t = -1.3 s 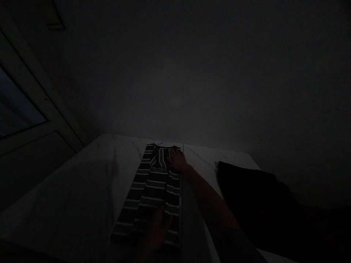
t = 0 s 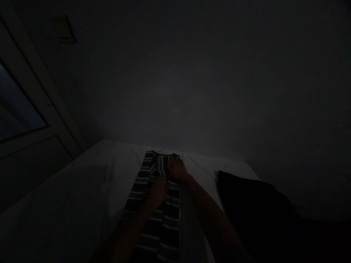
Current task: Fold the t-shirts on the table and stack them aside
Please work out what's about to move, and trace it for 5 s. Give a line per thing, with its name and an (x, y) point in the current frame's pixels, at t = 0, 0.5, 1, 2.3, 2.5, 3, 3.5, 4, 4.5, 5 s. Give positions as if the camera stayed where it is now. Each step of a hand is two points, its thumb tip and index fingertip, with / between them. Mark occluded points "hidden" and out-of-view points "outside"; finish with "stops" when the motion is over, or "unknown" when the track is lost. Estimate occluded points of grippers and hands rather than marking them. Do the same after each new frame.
left hand: (167, 188)/(168, 189) (170, 186)/(169, 186) (171, 207)/(167, 193) (168, 186)/(172, 183) (169, 188)/(172, 182) (172, 192)/(177, 182) (172, 193)/(177, 183) (173, 193)/(177, 183) (173, 199)/(179, 188) outside/(172, 252)
right hand: (167, 166)/(169, 159) (167, 165)/(168, 159) (167, 166)/(169, 158) (159, 261)/(157, 235) outside/(155, 245) outside/(175, 253) outside/(174, 254) outside/(177, 258) outside/(177, 261) outside/(174, 258)

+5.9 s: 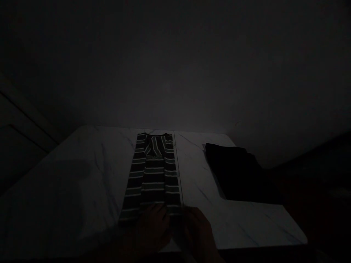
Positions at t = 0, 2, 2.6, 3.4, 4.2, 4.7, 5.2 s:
dark striped t-shirt: (153, 177) (149, 201) (150, 183) stops
left hand: (172, 226)/(170, 217) (112, 219)/(121, 203) (136, 163)/(136, 162) (133, 161)/(130, 160) (147, 174)/(146, 162) (141, 170)/(138, 159) (145, 190)/(147, 174)

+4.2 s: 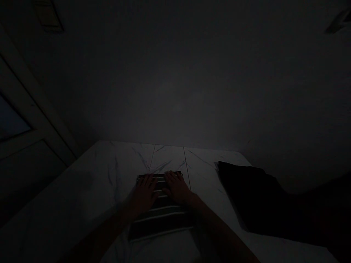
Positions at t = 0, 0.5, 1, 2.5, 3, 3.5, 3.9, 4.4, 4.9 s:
left hand: (159, 193)/(158, 180) (152, 188)/(150, 176) (157, 211)/(159, 193) (145, 233)/(150, 212) (186, 188)/(188, 189) (184, 187)/(183, 188) (186, 185)/(185, 187) (165, 212)/(172, 201) (133, 223)/(136, 223)
right hand: (163, 189)/(164, 175) (170, 186)/(172, 172) (173, 214)/(173, 193) (192, 230)/(192, 241) (195, 220)/(189, 231) (193, 222)/(192, 236) (193, 223)/(192, 236) (199, 226)/(197, 223) (142, 190)/(139, 192)

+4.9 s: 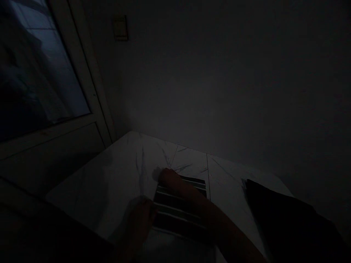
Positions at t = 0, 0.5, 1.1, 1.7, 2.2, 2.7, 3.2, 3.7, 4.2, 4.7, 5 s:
dark striped t-shirt: (181, 208) (183, 212) (182, 212) (182, 208) (180, 203) (179, 203) (181, 203) (278, 242) outside (303, 240) (304, 240)
left hand: (152, 208)/(154, 209) (153, 209)/(155, 209) (154, 210)/(157, 203) (158, 205)/(164, 193) (175, 189)/(176, 177) (163, 175)/(161, 175) (172, 176)/(169, 178) (248, 219)/(242, 208) (329, 216)/(313, 206) (280, 204)/(273, 197) (280, 202)/(272, 196)
right hand: (163, 181)/(160, 183) (160, 184)/(160, 184) (162, 182)/(160, 184) (172, 172)/(168, 167) (187, 192)/(190, 179) (200, 189)/(204, 190) unknown

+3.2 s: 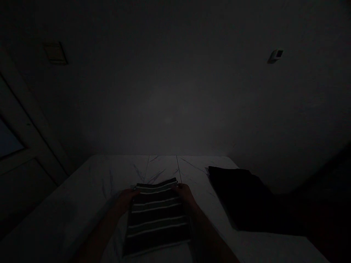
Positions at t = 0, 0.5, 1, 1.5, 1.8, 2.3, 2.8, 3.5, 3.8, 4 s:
dark striped t-shirt: (158, 216) (225, 210) (268, 201) (250, 201) (250, 200) (251, 200) (255, 201) (251, 201) stops
left hand: (144, 190)/(143, 194) (201, 201)/(199, 195) (250, 176)/(243, 173) (231, 179)/(227, 176) (231, 178)/(226, 175) (229, 177)/(225, 174) (233, 177)/(230, 168) (246, 188)/(237, 177) (248, 188)/(238, 176) (260, 203)/(251, 190)

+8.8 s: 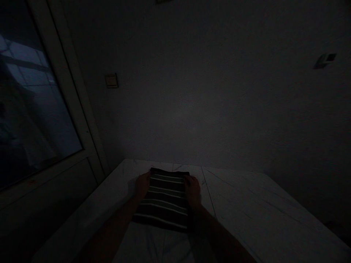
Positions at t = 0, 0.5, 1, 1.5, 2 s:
dark striped t-shirt: (166, 199) (164, 202) (158, 235) (163, 227) (165, 224)
left hand: (149, 175)/(152, 173) (136, 188)/(139, 189) (140, 225)/(145, 212) (156, 209)/(159, 200) (122, 189)/(121, 185)
right hand: (185, 179)/(184, 176) (183, 196)/(179, 194) (168, 217)/(164, 201) (174, 201)/(170, 200) (222, 212)/(231, 208)

